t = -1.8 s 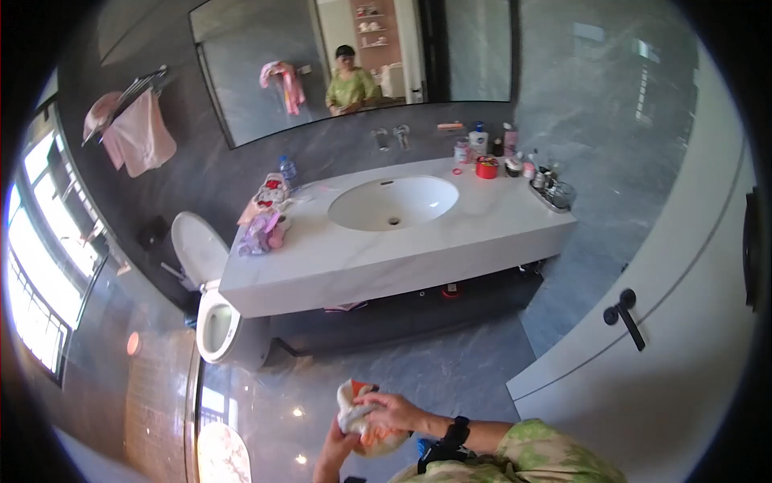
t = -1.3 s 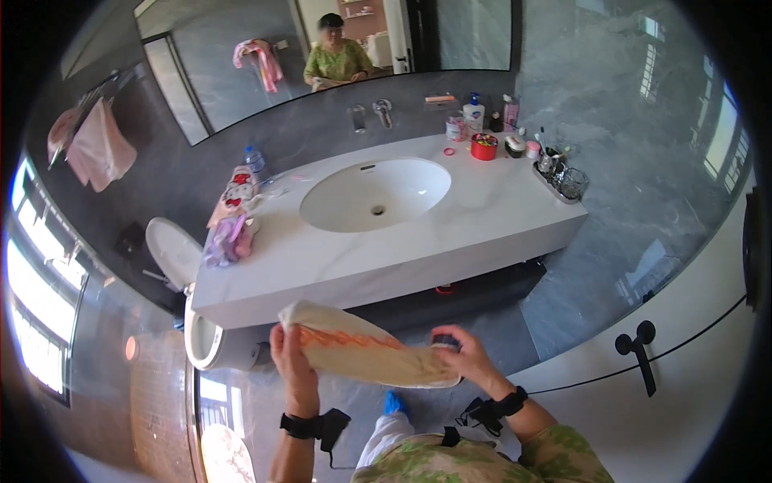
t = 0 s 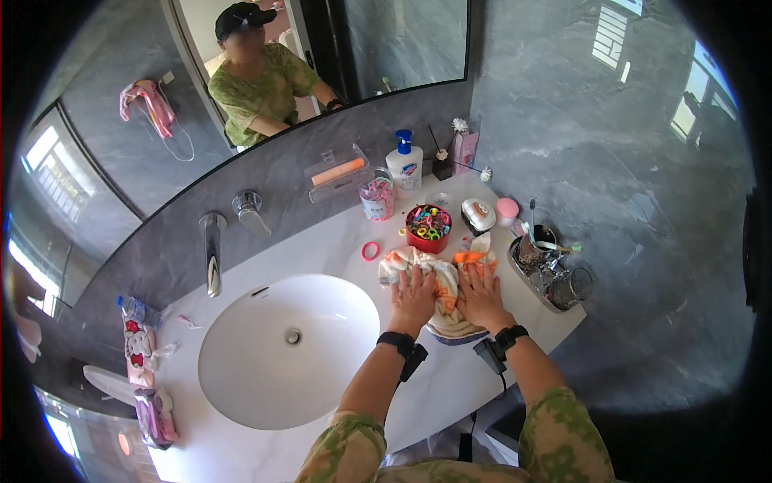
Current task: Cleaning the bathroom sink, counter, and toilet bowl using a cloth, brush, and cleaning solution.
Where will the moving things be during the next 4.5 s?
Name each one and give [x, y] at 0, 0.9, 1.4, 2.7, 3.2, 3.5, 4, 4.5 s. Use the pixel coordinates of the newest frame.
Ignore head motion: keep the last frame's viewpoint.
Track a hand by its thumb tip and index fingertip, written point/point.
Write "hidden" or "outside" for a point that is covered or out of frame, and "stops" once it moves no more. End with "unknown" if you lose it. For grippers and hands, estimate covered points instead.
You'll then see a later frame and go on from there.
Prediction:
white and orange cloth: [444, 293] [410, 404] [424, 363] [377, 306] [407, 311] [399, 321] stops
red tin of hair ties: [428, 228] [428, 228] [428, 228] [358, 231] [338, 226] stops
pink hair tie: [370, 250] [370, 250] [376, 264] [352, 238] [328, 231] stops
small yellow hair tie: [402, 232] [402, 232] [402, 232] [402, 232] [397, 223] [330, 214] hidden hidden
small dark hair clip: hidden hidden hidden [420, 203] [420, 203] [420, 203] [413, 201] [350, 212]
left hand: [432, 295]/[430, 272] [401, 424]/[399, 411] [397, 353]/[394, 335] [346, 293]/[342, 283] [387, 305]/[381, 292] stops
right hand: [456, 301]/[459, 272] [411, 343]/[416, 340] [383, 278]/[381, 274] [369, 250]/[371, 245] [401, 238]/[399, 233] [341, 224]/[338, 222] [406, 214]/[411, 207] [359, 224]/[355, 220]

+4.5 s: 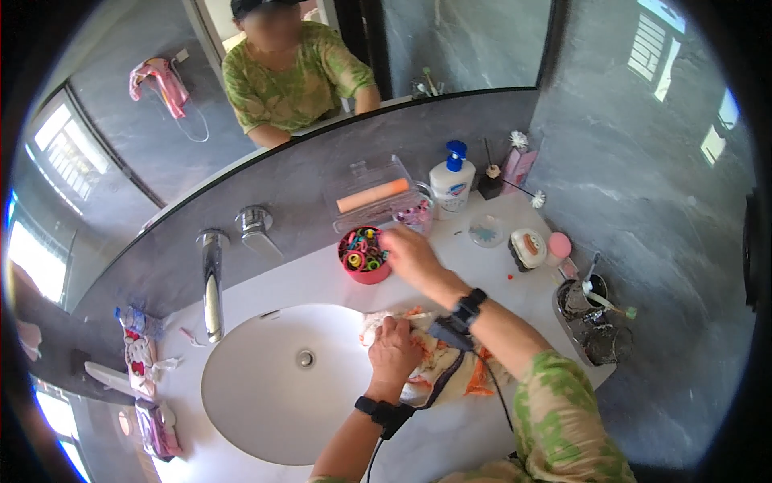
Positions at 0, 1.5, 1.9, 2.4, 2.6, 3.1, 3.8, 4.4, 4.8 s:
white and orange cloth: [432, 360] [434, 354] [431, 350] [427, 362] [434, 339] [435, 343] [438, 345] [445, 353] [463, 299]
clear round plastic lid: [486, 231] [463, 235] [409, 246] [378, 231] [416, 213] [415, 196] stops
small red scrap: [510, 277] [510, 277] [510, 277] [510, 277] [510, 277] [510, 277] [488, 268] hidden hidden
left hand: [413, 343]/[408, 328] [414, 333]/[410, 322] [418, 314]/[416, 289] [422, 319]/[419, 291] [420, 316]/[418, 292] [417, 317]/[415, 294] [426, 331]/[425, 310] [452, 337]/[444, 297] [481, 263]/[472, 239]
right hand: [392, 250]/[387, 246] [462, 254]/[460, 246] [417, 271]/[413, 262] [378, 258]/[373, 247] [429, 241]/[426, 232] [428, 222]/[421, 211] [486, 287]/[483, 275] [474, 323]/[474, 313] [576, 399]/[582, 390]

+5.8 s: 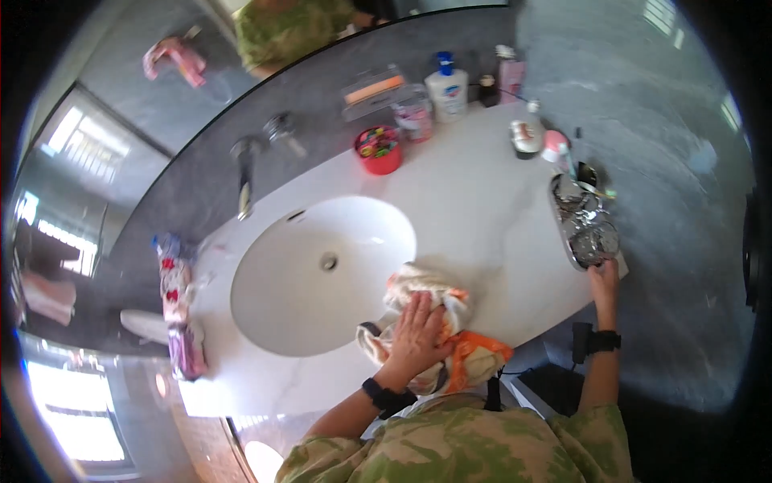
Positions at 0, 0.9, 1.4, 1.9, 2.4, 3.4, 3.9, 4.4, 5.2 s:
white and orange cloth: [432, 332] [428, 341] [583, 317] [593, 226] [576, 196] [606, 255] [604, 277] [544, 279] [528, 211]
metal tray with cups and toothbrushes: [585, 221] [529, 220] [527, 215] [518, 221] [506, 224] [538, 207] [576, 207] [582, 202] [582, 202]
white cartoon soap box: [526, 135] [526, 135] [526, 135] [526, 135] [526, 135] [526, 135] [526, 135] [526, 135] [482, 111]
left hand: [448, 339]/[437, 307] [433, 339]/[430, 314] [576, 322]/[579, 293] [492, 225]/[483, 217] [475, 237]/[466, 225] [507, 218]/[497, 210] [544, 217]/[535, 211] [513, 159]/[502, 143] [494, 126]/[496, 108]
right hand: [593, 267]/[599, 253] [531, 275]/[540, 266] [591, 323]/[589, 303] [568, 228]/[579, 202] [550, 210]/[552, 185] [594, 279]/[608, 254] [586, 308]/[602, 284] [504, 282]/[516, 257] [489, 203]/[502, 178]

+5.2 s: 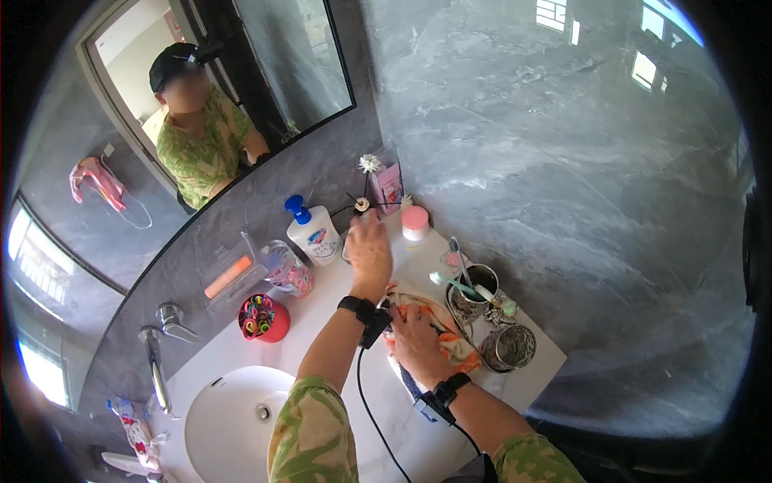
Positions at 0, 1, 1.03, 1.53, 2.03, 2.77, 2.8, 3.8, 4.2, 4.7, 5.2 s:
white and orange cloth: [434, 336] [432, 339] [432, 340] [431, 332] [416, 293] [372, 453] [366, 461] outside [204, 474] [207, 481] outside
left hand: [380, 246]/[378, 224] [404, 258]/[401, 252] [405, 258]/[402, 253] [381, 261]/[376, 261] [260, 311]/[255, 312] [290, 470]/[281, 462] [291, 478]/[283, 471] outside outside outside [186, 417]/[181, 405]
right hand: [389, 340]/[396, 310] [388, 343]/[396, 316] [387, 344]/[395, 317] [391, 339]/[399, 311] [392, 279]/[405, 255] [372, 469]/[351, 451] [370, 480]/[347, 464] outside outside/[199, 473] outside outside

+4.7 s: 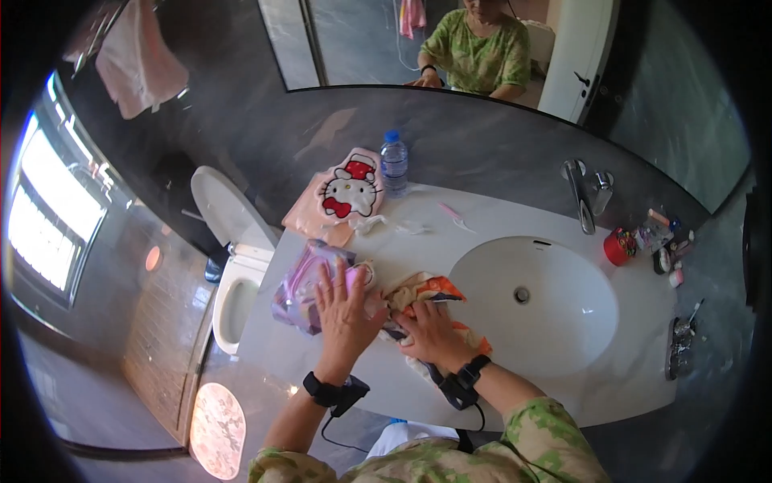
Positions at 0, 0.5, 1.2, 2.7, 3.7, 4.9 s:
white and orange cloth: [432, 312] [466, 349] [465, 211] [572, 269] [434, 314] [292, 289]
small pink stick: [452, 214] [440, 210] [431, 252] hidden [410, 224] hidden
purple wet wipes pack: [314, 287] [314, 287] [314, 287] [314, 287] [333, 283] [385, 259]
crumpled clear wrapper: [396, 226] [396, 226] [396, 226] [414, 215] stops
left hand: [380, 310]/[364, 271] [457, 236]/[464, 223] [427, 282]/[430, 276] [424, 224]/[428, 214] [314, 297]/[300, 290] [306, 305]/[302, 283]
right hand: [404, 346]/[395, 317] [483, 376]/[478, 347] [450, 220]/[443, 202] [588, 233]/[592, 228] [446, 313]/[449, 287] [306, 302]/[304, 277]

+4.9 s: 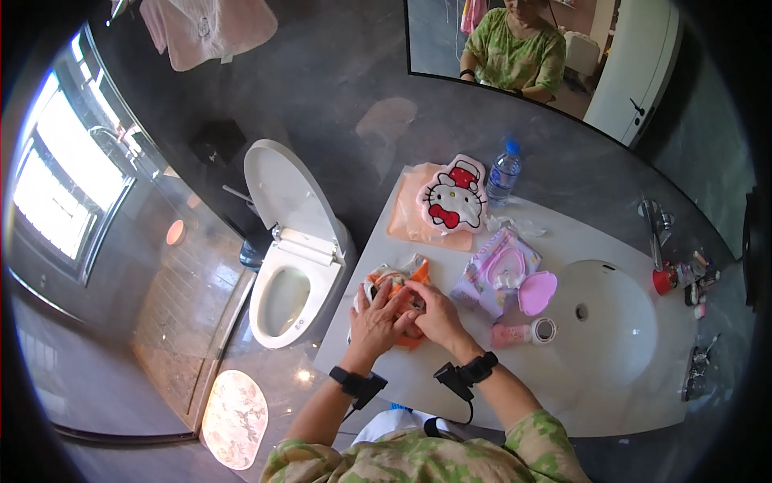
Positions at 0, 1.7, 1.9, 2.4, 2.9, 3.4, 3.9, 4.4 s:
white and orange cloth: [396, 296] [424, 192] [435, 197] [409, 188] [355, 311] [327, 367] [302, 389] [421, 395]
Hello Kitty pouch: [455, 197] [421, 326] [426, 339] [426, 334] [434, 316] [416, 279] [411, 284] [411, 284]
flat peach plastic packet: [419, 211] [377, 320] [380, 328] [375, 321] [388, 314] [370, 267] stops
left hand: [414, 315]/[406, 290] [431, 212]/[435, 182] [444, 219]/[458, 192] [408, 183]/[399, 172] [353, 327]/[351, 306] [320, 387]/[322, 363] [271, 387]/[302, 364] [247, 394]/[249, 387]
right hand: [410, 311]/[410, 283] [386, 374]/[386, 360] [381, 374]/[380, 361] [377, 374]/[383, 352] [401, 358]/[405, 339] [383, 308]/[391, 279] [296, 403]/[333, 371] [422, 399]/[420, 391]

